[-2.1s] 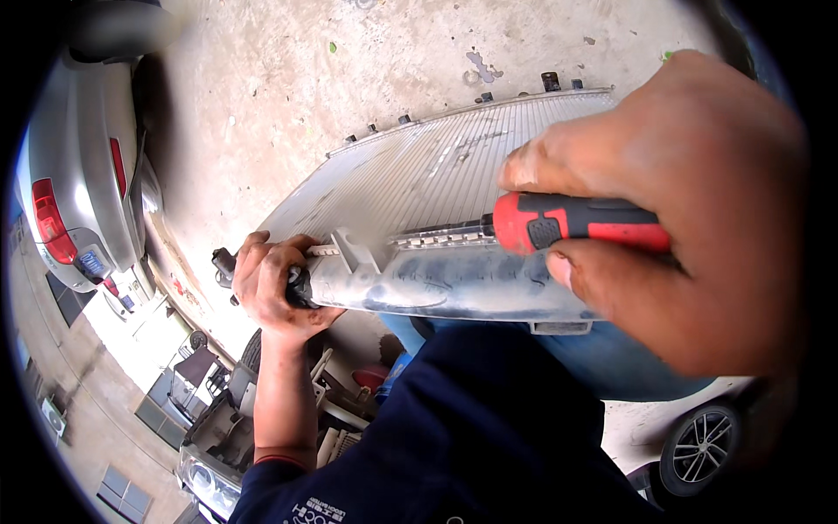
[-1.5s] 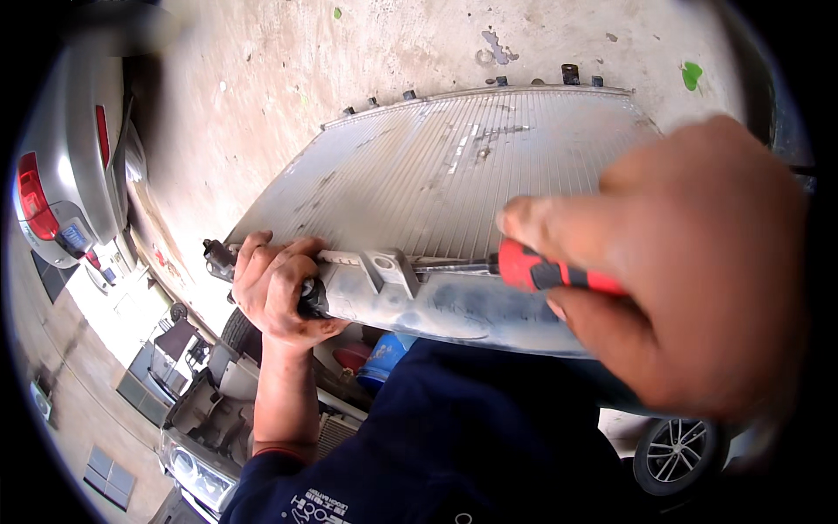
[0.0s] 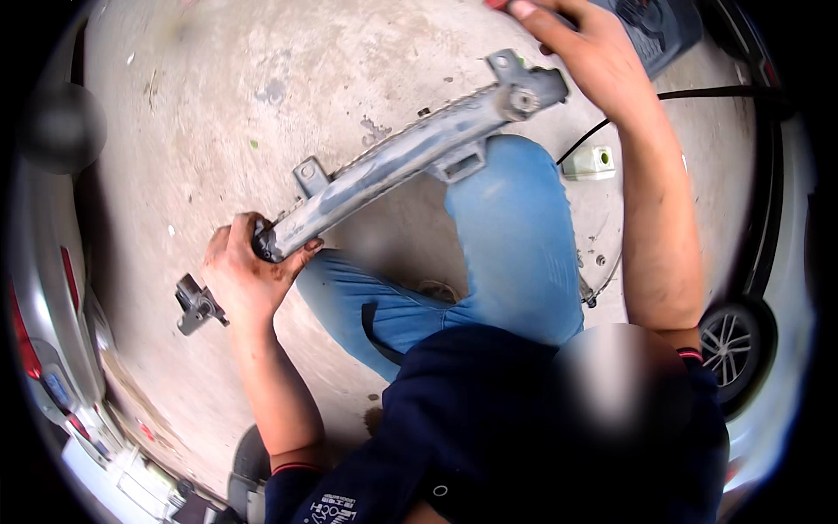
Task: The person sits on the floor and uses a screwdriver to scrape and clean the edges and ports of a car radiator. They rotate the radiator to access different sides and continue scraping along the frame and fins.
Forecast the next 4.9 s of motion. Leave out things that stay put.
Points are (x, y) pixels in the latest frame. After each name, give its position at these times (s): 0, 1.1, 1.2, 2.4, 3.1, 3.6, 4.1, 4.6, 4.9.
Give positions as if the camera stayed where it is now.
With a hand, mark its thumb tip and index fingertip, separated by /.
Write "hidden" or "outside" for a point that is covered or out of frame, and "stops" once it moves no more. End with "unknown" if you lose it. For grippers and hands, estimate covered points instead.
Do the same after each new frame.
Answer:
car radiator: (399, 160) (382, 142) (368, 142) (363, 160) (376, 152) (349, 175) stops
red and black screwdriver: (499, 4) (749, 408) (768, 366) hidden hidden hidden hidden hidden hidden
left hand: (313, 242)/(259, 228) (290, 220)/(240, 200) (288, 227)/(240, 210) (302, 227)/(248, 204) (295, 235)/(252, 198) (391, 366)/(388, 356) (434, 334)/(438, 323) (428, 344)/(431, 336) (416, 353)/(414, 351)
right hand: (518, 13)/(541, 31) (759, 418)/(756, 418) (779, 358)/(777, 352) (580, 305)/(577, 307) (583, 313)/(580, 313) (586, 321)/(584, 320) (592, 319)/(590, 316) (593, 328)/(592, 323) (594, 333)/(593, 327)

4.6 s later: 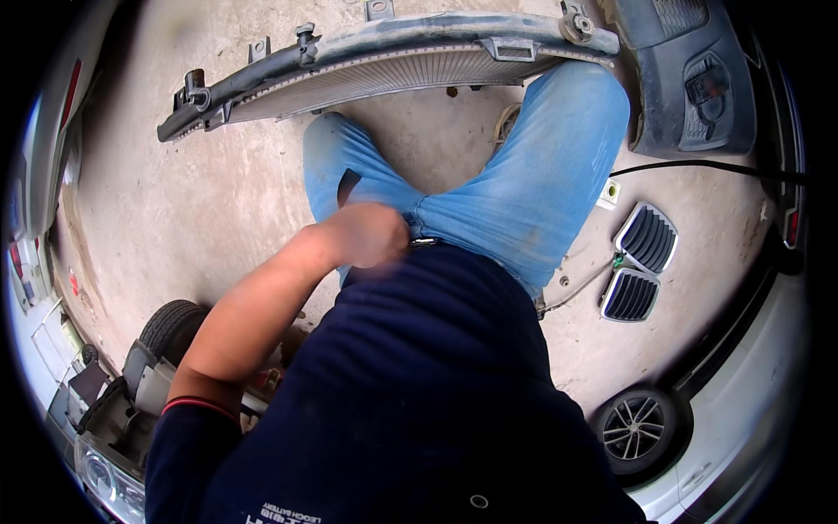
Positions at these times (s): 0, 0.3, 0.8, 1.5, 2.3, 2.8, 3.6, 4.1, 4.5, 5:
car radiator: (386, 58) (386, 58) (386, 58) (386, 58) (421, 97) (428, 97) (405, 110) (410, 110) (296, 133) (305, 128)
red and black screwdriver: hidden hidden (562, 351) (607, 277) (790, 149) (705, 112) (561, 94) outside (344, 31) (269, 56)
left hand: (387, 254)/(393, 248) (372, 257)/(370, 254) (334, 341)/(333, 339) (301, 306)/(302, 303) (335, 166)/(335, 101) (332, 150)/(338, 92) (354, 148)/(331, 95) (344, 159)/(328, 116) (329, 136)/(323, 130) (328, 131)/(321, 124)
right hand: (544, 328)/(544, 323) (543, 334)/(544, 328) (539, 356)/(544, 349) (588, 290)/(596, 262) unknown

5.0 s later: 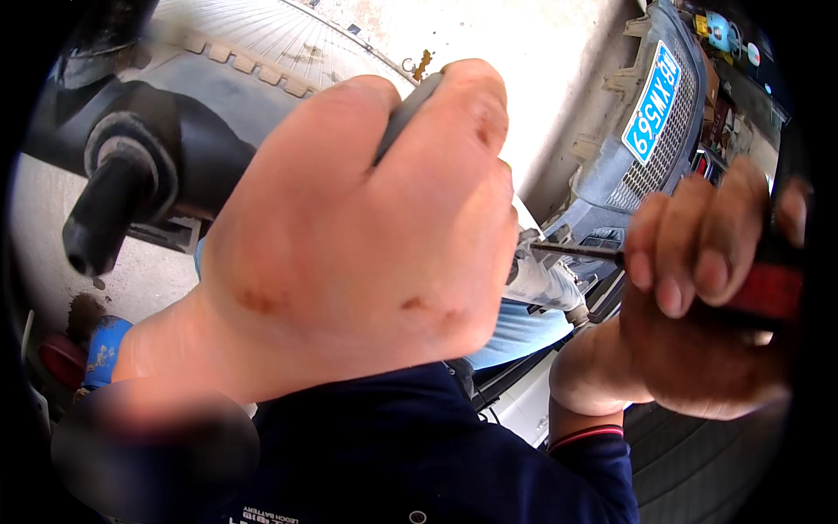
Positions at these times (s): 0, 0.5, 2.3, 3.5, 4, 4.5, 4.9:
car radiator: (281, 55) (276, 52) (290, 130) (296, 124) (306, 138) hidden hidden
red and black screwdriver: (727, 278) (715, 207) (623, 237) (682, 260) (652, 231) (625, 252) (618, 263)
left hand: (432, 195)/(442, 180) (412, 207)/(430, 187) (435, 183)/(433, 192) (431, 191)/(431, 180) (418, 194)/(418, 192) unknown

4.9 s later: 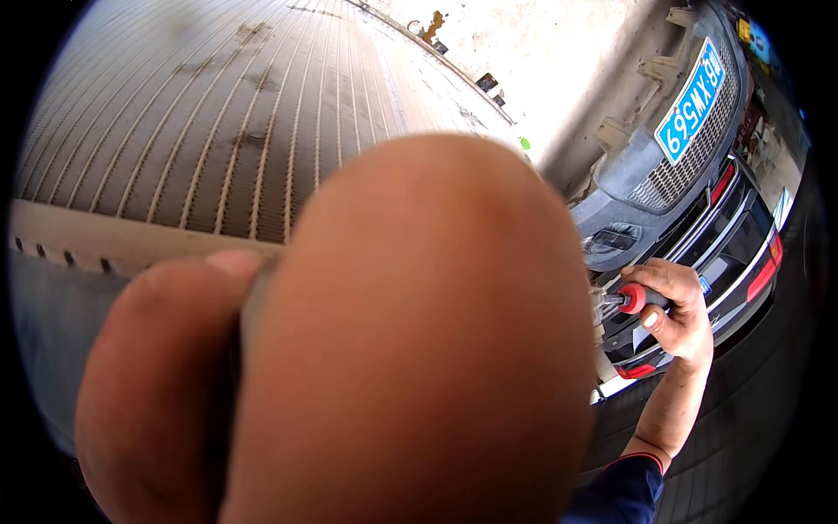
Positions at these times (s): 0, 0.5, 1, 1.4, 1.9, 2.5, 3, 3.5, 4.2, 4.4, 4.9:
car radiator: hidden hidden hidden hidden hidden (277, 128) outside (178, 34) (270, 59) (292, 65) (145, 26)
red and black screwdriver: (634, 299) (601, 329) (608, 323) (615, 320) (613, 341) (591, 337) (578, 343) (564, 349) (579, 341) (584, 339) (594, 333)
right hand: (632, 322)/(625, 278) (586, 338)/(611, 299) (596, 339)/(604, 317) (596, 335)/(613, 312) (579, 334)/(610, 321) (566, 357)/(588, 335) (560, 340)/(591, 340) (583, 364)/(560, 358) (567, 345)/(597, 326) (565, 340)/(593, 323) (575, 360)/(589, 344)

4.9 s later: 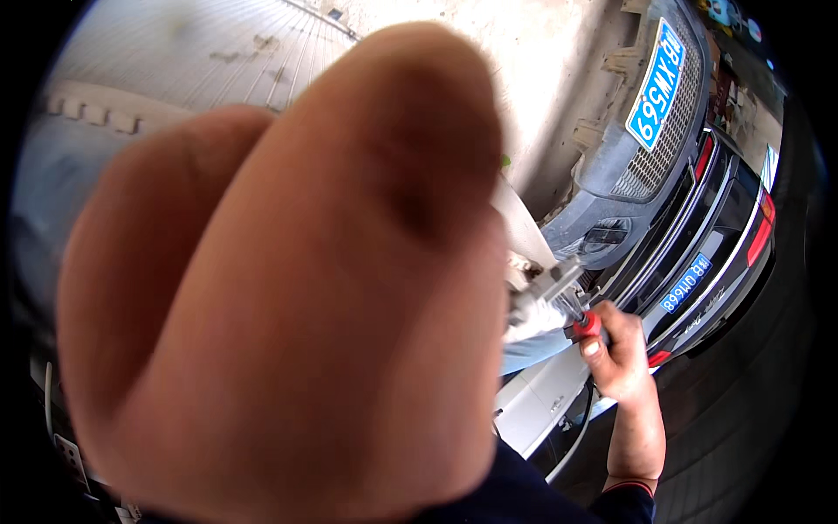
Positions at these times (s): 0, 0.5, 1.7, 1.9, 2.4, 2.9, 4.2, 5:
car radiator: (223, 63) (536, 211) (605, 131) (607, 155) (523, 194) (555, 165) (516, 159) (540, 166)
red and black screwdriver: (588, 325) (697, 293) (695, 122) (695, 137) (725, 204) (772, 249) (697, 393) (781, 275)
left hand: (448, 214)/(463, 205) (474, 164)/(492, 101) (560, 162)/(546, 106) (554, 210)/(580, 133) (355, 323)/(319, 256) (343, 315)/(287, 194) (363, 352)/(385, 252) (369, 359)/(391, 232)
right hand: (574, 350)/(585, 337) (689, 354)/(717, 300) (746, 173)/(733, 126) (747, 193)/(731, 136) (765, 256)/(770, 199) unknown

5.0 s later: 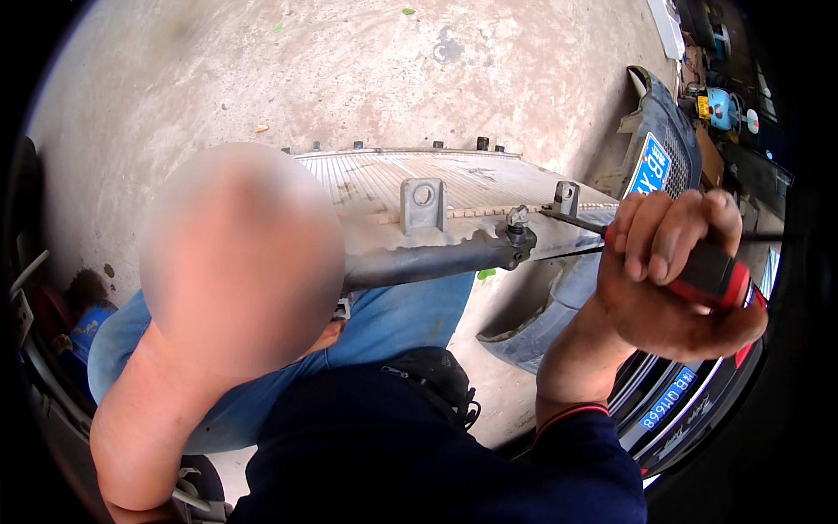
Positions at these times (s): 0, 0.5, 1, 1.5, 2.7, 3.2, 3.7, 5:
car radiator: (432, 210) (444, 216) (451, 216) (442, 211) (445, 203) (450, 208) stops
red and black screwdriver: (668, 259) (618, 305) (669, 267) (620, 296) (650, 275) (619, 279) (651, 234) (645, 308)
left hand: (308, 324)/(332, 224) (311, 331)/(338, 233) (309, 321)/(339, 223) (305, 323)/(333, 222) (303, 282)/(329, 172) (305, 287)/(332, 179) (308, 293)/(329, 187) (304, 304)/(324, 204)
right hand: (753, 354)/(716, 213) (672, 424)/(666, 353) (755, 328)/(727, 235) (670, 424)/(658, 353) (738, 339)/(702, 302) (696, 353)/(655, 314) (759, 252)/(716, 228) (642, 351)/(621, 320)

